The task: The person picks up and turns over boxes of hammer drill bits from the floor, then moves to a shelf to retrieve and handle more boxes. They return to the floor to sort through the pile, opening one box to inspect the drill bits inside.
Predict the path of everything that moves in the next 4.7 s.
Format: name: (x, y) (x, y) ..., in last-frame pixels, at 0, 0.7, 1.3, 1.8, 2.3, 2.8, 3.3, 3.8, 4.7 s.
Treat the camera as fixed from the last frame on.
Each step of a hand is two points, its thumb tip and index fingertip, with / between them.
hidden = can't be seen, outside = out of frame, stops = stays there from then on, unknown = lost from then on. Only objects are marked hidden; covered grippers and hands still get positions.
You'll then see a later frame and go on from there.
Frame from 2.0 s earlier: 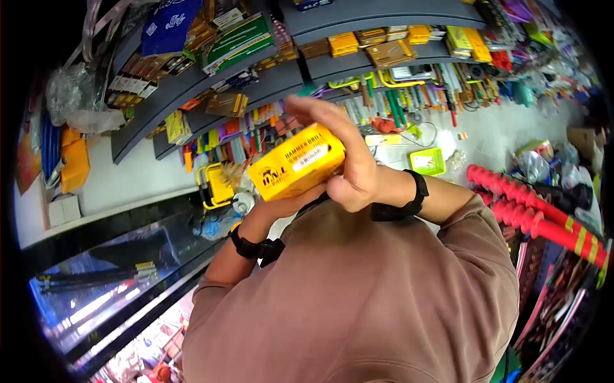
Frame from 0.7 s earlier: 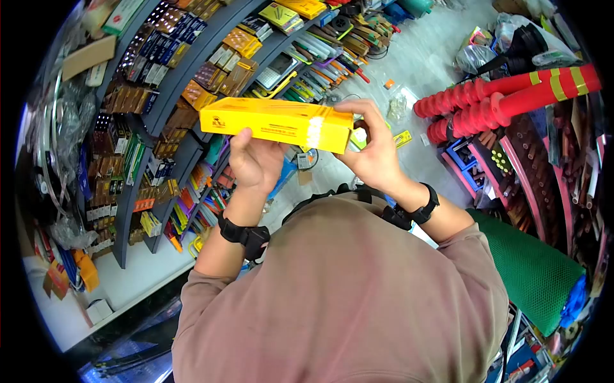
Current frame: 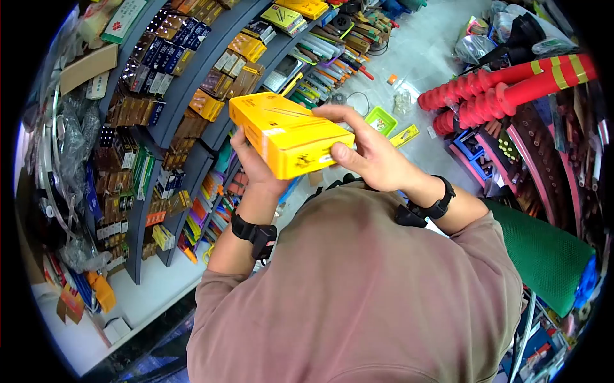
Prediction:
yellow hammer drill bit box: (288, 132) (271, 43) (256, 51) stops
left hand: (236, 121)/(280, 96) (241, 123)/(250, 120) (236, 191)/(238, 188) (219, 179)/(219, 182) (145, 191)/(126, 192) (124, 195)/(121, 198) (120, 193)/(121, 195) (123, 194)/(123, 196) (138, 175)/(135, 172)
right hand: (328, 149)/(316, 112) (282, 51)/(281, 42) (257, 53)/(254, 34) (257, 49)/(257, 36) (204, 122)/(193, 114) (149, 179)/(139, 176) (146, 159)/(144, 154) (139, 164)/(141, 157) (168, 141)/(176, 140)

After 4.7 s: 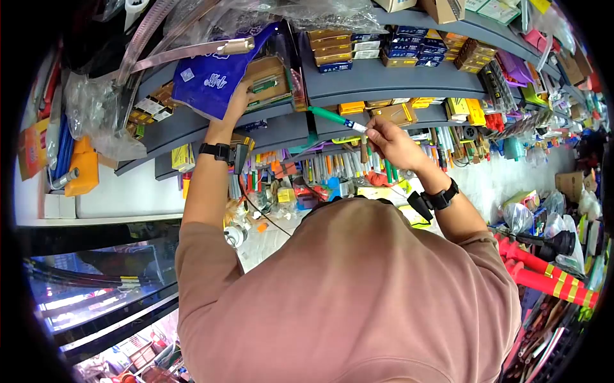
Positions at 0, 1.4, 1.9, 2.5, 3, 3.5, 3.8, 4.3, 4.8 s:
green drill bit box: (266, 84) (246, 100) (285, 86) (285, 86) (258, 87) (262, 94) stops
drill bit in green and clear sleeve: (338, 119) (251, 203) (467, 197) (421, 164) (258, 101) hidden hidden hidden hidden
left hand: (250, 93)/(248, 85) (264, 205)/(249, 192) (471, 205)/(463, 188) (418, 171)/(415, 155) (258, 116)/(233, 111) (221, 104)/(205, 88) (219, 102)/(206, 88) (226, 117)/(218, 106) (226, 123)/(222, 116)
right hand: (366, 128)/(369, 135) (272, 108)/(266, 94) (488, 175)/(483, 159) (456, 158)/(449, 162) (291, 91)/(291, 88) (280, 71)/(283, 46) (283, 77)/(279, 62) (292, 98)/(284, 79) (291, 102)/(289, 89)

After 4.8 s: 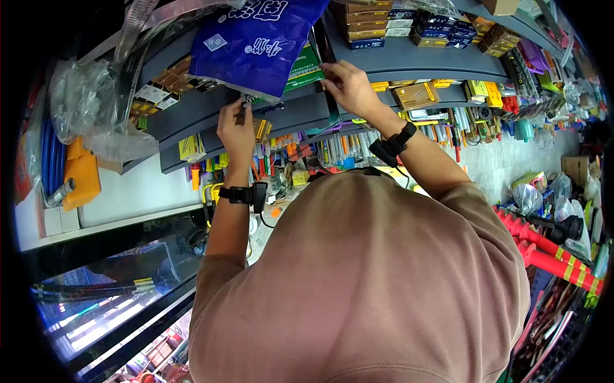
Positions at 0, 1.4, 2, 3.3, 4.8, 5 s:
green drill bit box: (299, 72) (299, 71) (293, 73) (289, 73) (281, 76) (280, 81)
left hand: (248, 105)/(243, 97) (243, 102)/(239, 96) (249, 99)/(238, 97) (235, 77)/(226, 74) (232, 81)/(222, 76) (247, 90)/(232, 77)
right hand: (326, 80)/(323, 66) (323, 82)/(319, 71) (326, 77)/(323, 68) (314, 50)/(324, 46) (313, 69)/(320, 46) (313, 71)/(319, 53)

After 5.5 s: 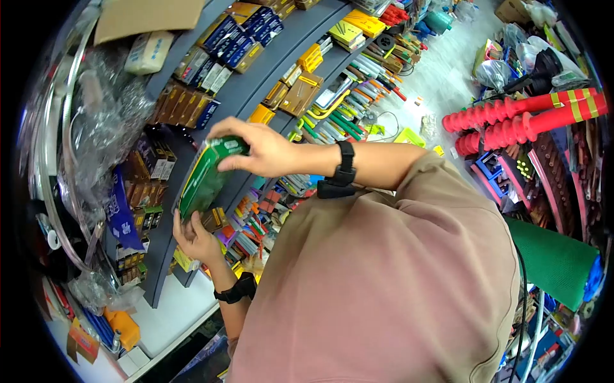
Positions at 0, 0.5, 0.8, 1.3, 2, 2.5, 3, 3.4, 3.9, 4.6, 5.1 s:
green drill bit box: (206, 176) (335, 97) (400, 74) (416, 85) (406, 96) (398, 95) (398, 93) (389, 112) (354, 173) (365, 48) (322, 39)
flat black drill bit box: hidden (320, 39) (320, 39) (320, 39) (320, 39) (320, 39) (320, 39) (320, 39) (320, 39) (325, 51) (327, 58)
left hand: (193, 213)/(178, 208) (332, 116)/(317, 98) (378, 65)/(369, 69) (397, 69)/(381, 70) (396, 103)/(385, 99) (392, 103)/(376, 97) (389, 104)/(374, 97) (376, 131)/(364, 117) (337, 193)/(330, 179) (351, 165)/(341, 149) (351, 182)/(341, 170)
right hand: (221, 167)/(212, 134) (410, 81)/(411, 49) (447, 70)/(447, 51) (451, 79)/(450, 62) (432, 86)/(427, 68) (423, 90)/(416, 71) (418, 89)/(419, 63) (412, 108)/(414, 76) (384, 172)/(381, 148) (380, 59)/(386, 45) (341, 60)/(343, 48)

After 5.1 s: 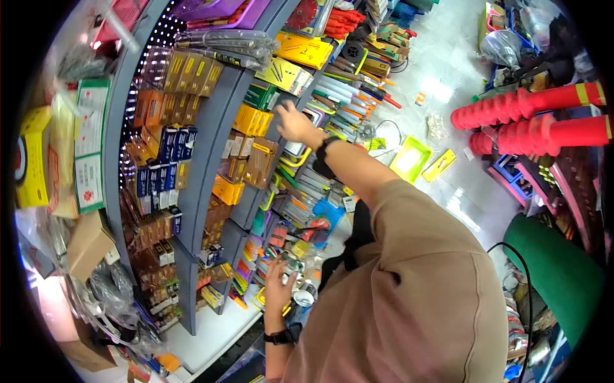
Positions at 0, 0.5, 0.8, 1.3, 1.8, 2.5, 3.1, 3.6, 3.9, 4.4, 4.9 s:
flat black drill bit box: (285, 101) (418, 226) (427, 323) (393, 367) (408, 316) stops
tan hammer drill bit box: hidden hidden hidden (467, 331) (467, 331) (467, 331) (467, 331) (468, 329) (468, 329) (454, 326) (439, 333)
black and yellow drill bit box: hidden hidden hidden (477, 316) (477, 316) (477, 316) (477, 316) (478, 315) (479, 314) (479, 314) (446, 326)
left hand: (296, 272)/(288, 261) (274, 262)/(273, 259) (318, 291)/(319, 286) (363, 358)/(368, 355) outside (436, 378)/(440, 376) (468, 331)/(476, 328) (471, 314)/(481, 314) (472, 313)/(482, 313) (474, 314)/(483, 313) (450, 323)/(448, 331)
right hand: (279, 125)/(277, 107) (412, 232)/(418, 226) (425, 325)/(427, 322) (381, 372)/(383, 370) (361, 382)/(362, 380) outside (451, 348)/(449, 347) (461, 332)/(458, 331) (460, 332)/(459, 332) (445, 332)/(446, 331) (437, 330)/(438, 330)

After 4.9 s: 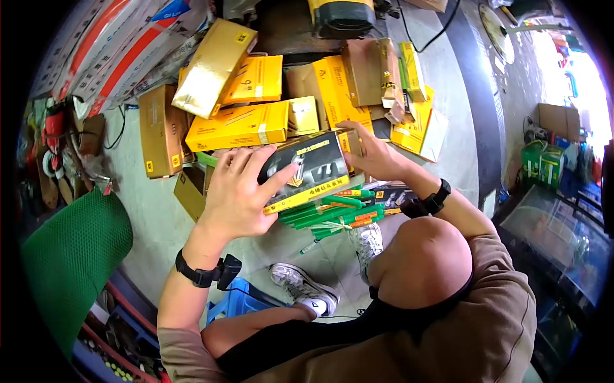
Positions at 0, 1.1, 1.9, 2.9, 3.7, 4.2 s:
tan hammer drill bit box: (345, 144) (310, 153) stops
glossy brown drill bit box: (365, 72) (369, 72) (357, 125) (313, 242) (330, 250) (330, 260)
left hand: (271, 204)/(294, 165) (328, 224)/(350, 202) (387, 216)/(398, 229) (386, 241)/(391, 243) (311, 269)/(323, 242) (302, 258)/(311, 250)
right hand: (345, 153)/(341, 124) (380, 80)/(398, 70) (393, 162)/(379, 113) (347, 135)/(355, 113) (357, 142)/(355, 131) (364, 147)/(362, 133)

